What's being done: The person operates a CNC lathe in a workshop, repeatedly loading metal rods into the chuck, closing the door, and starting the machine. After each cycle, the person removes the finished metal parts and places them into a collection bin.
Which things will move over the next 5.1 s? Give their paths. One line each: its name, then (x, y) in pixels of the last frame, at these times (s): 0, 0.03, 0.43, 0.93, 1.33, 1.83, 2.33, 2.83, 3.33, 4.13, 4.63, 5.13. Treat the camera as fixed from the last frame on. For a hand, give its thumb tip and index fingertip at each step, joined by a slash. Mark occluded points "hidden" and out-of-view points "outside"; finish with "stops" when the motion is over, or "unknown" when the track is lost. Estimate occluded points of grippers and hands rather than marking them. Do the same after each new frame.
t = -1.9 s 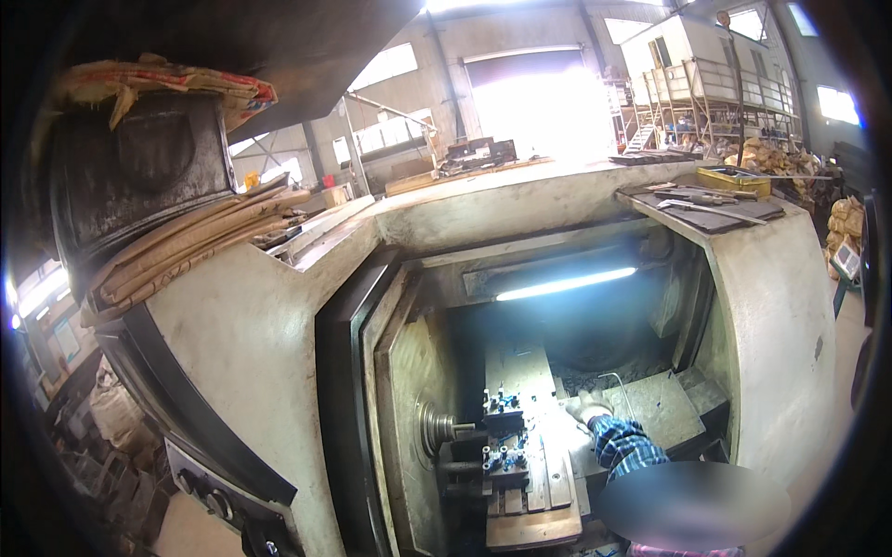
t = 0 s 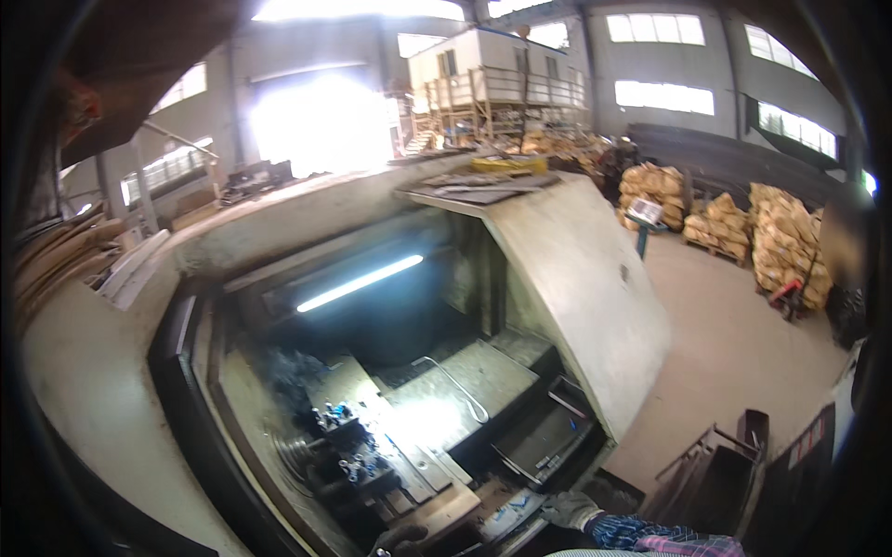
machined steel rod: (382, 551) (387, 553) (550, 535) (664, 519) (676, 532) hidden hidden hidden hidden hidden hidden hidden
left hand: (405, 535)/(416, 522) (411, 535)/(423, 522) (577, 527)/(575, 513) (676, 527)/(681, 516) (681, 542)/(686, 538) (650, 546)/(650, 542) (671, 550)/(672, 542) unknown
right hand: (541, 515)/(543, 503) (546, 519)/(548, 506) (599, 553)/(599, 550) outside unknown

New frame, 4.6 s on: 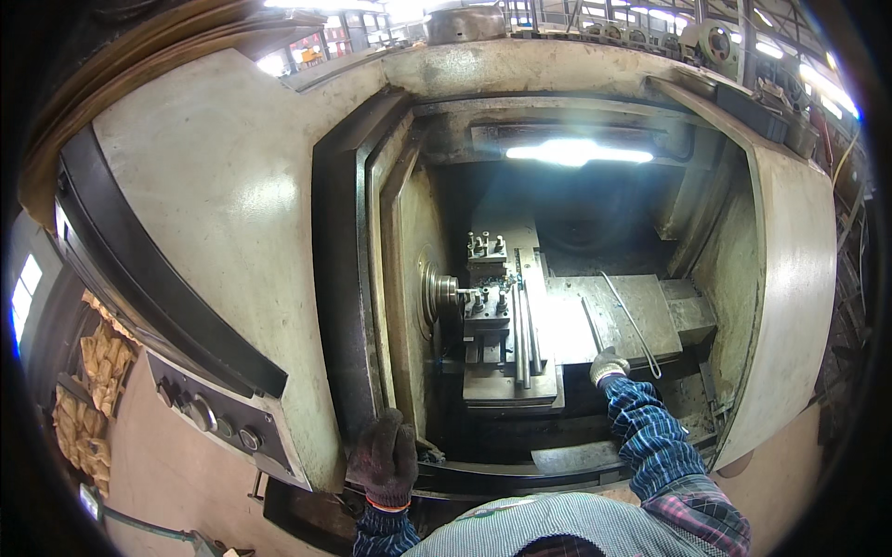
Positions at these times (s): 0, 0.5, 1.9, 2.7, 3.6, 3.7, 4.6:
steel rod: (591, 326) (591, 325) (590, 361) (624, 409) (625, 432) (620, 420) (501, 290)
left hand: (403, 431)/(394, 419) (405, 430)/(397, 418) (410, 424)/(399, 412) (545, 287)/(537, 272) (550, 295)/(544, 292) (579, 284)/(577, 280) (210, 475)/(200, 458)
right hand: (598, 364)/(611, 355) (598, 365)/(612, 353) (582, 392)/(580, 389) (616, 446)/(614, 438) (617, 466)/(615, 471) (617, 456)/(615, 459) (521, 292)/(531, 291)

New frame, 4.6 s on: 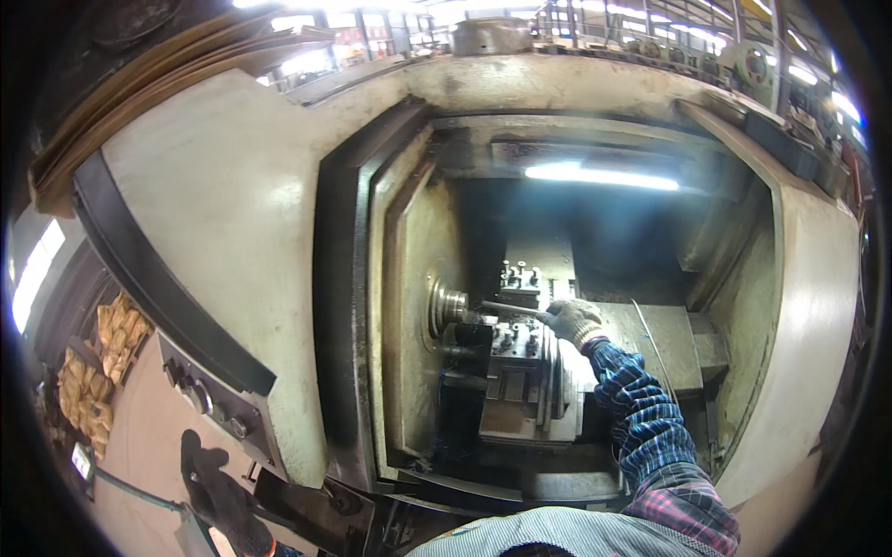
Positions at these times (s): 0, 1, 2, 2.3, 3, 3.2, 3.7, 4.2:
steel rod with turned end: hidden (247, 430) (268, 431) (282, 482) outside outside hidden hidden
left hand: (199, 457)/(193, 440) (232, 417)/(213, 414) (267, 432)/(235, 408) (266, 423)/(237, 400) outside/(310, 556) outside unknown
right hand: (539, 315)/(550, 314) (534, 321)/(543, 315) (463, 314)/(479, 283) (455, 318)/(467, 281) (469, 295)/(470, 261) (412, 383)/(409, 339) outside unknown

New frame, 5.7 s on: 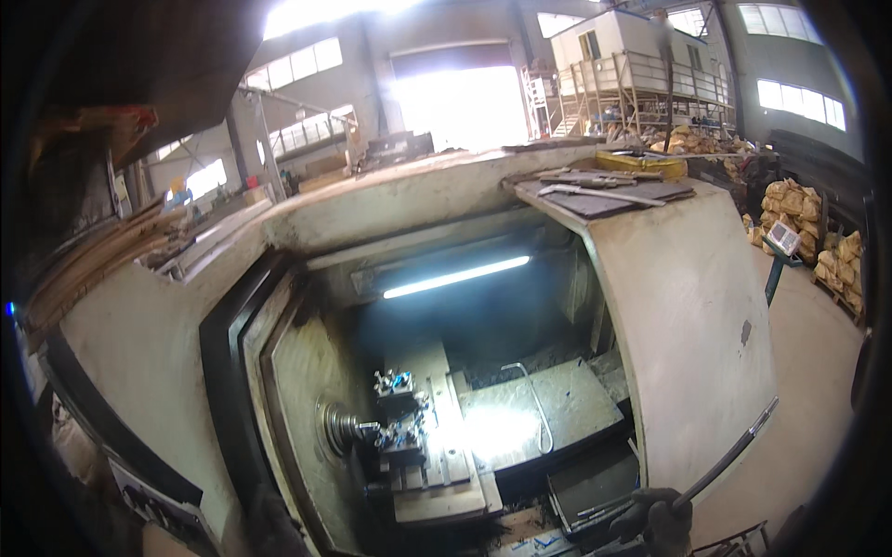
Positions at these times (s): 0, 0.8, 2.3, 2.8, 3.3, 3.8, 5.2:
machined steel rod: (367, 429) (357, 428) (173, 546) (185, 549) (189, 549) (189, 548) hidden
steel rod with turned end: (722, 464) (707, 466) (396, 416) (393, 423) (387, 424) (369, 426) (357, 426)
left hand: (271, 500)/(264, 490) (352, 432)/(346, 428) (171, 535)/(156, 522) (179, 528)/(162, 519) (173, 529)/(169, 518) (182, 534)/(168, 521) outside
right hand: (654, 504)/(639, 490) (638, 504)/(627, 491) (427, 410)/(437, 406) (410, 428)/(417, 417) (398, 426)/(399, 420) (361, 432)/(380, 427) (350, 442)/(356, 414)

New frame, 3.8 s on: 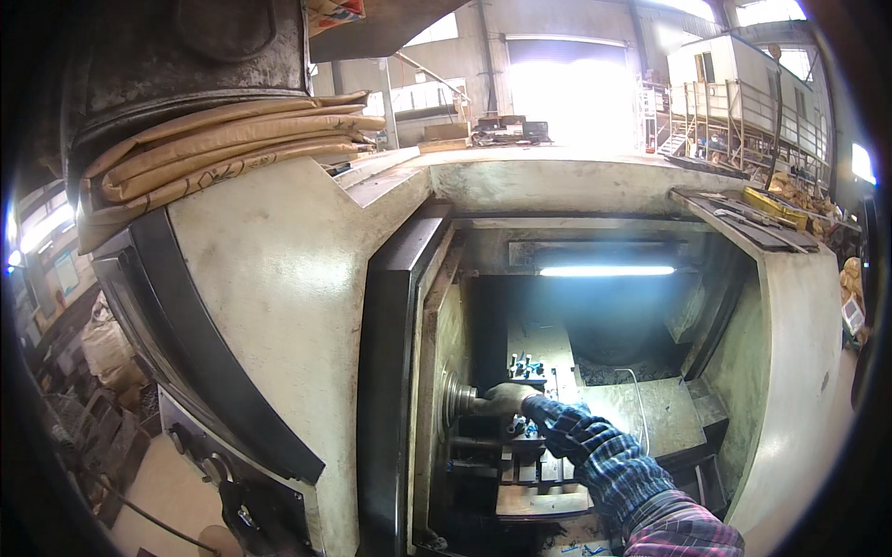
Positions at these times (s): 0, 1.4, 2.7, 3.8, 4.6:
left hand: (248, 503)/(229, 484) outside unknown
right hand: (474, 407)/(489, 404) (467, 417)/(480, 388) unknown

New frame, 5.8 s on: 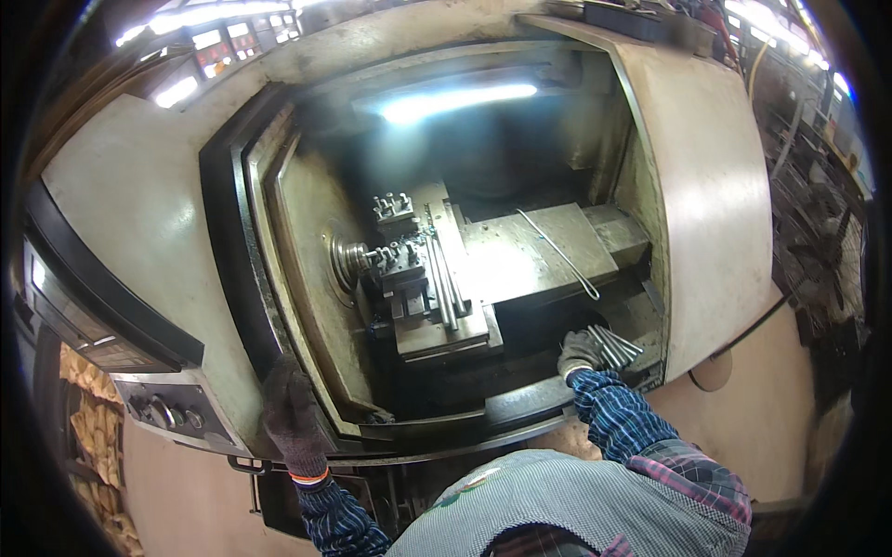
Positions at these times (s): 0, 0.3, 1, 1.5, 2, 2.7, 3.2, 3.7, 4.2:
steel rod: (596, 347) (596, 347) (582, 346) (525, 322) (501, 317) (485, 320) (495, 323) (510, 335) (575, 353)
left hand: (295, 382)/(289, 364) (304, 375)/(296, 362) (319, 375)/(308, 367) (320, 377)/(312, 367) (321, 377)/(314, 367) (322, 375)/(315, 365) (327, 375)/(318, 362) (407, 354)/(390, 330) (472, 231)/(459, 223)
right hand: (567, 351)/(573, 340) (574, 350)/(580, 339) (581, 352)/(588, 339) (539, 345)/(539, 342) (521, 344)/(508, 346) (519, 352)/(522, 321) (537, 347)/(540, 319) (547, 361)/(552, 337) (599, 391)/(607, 370)

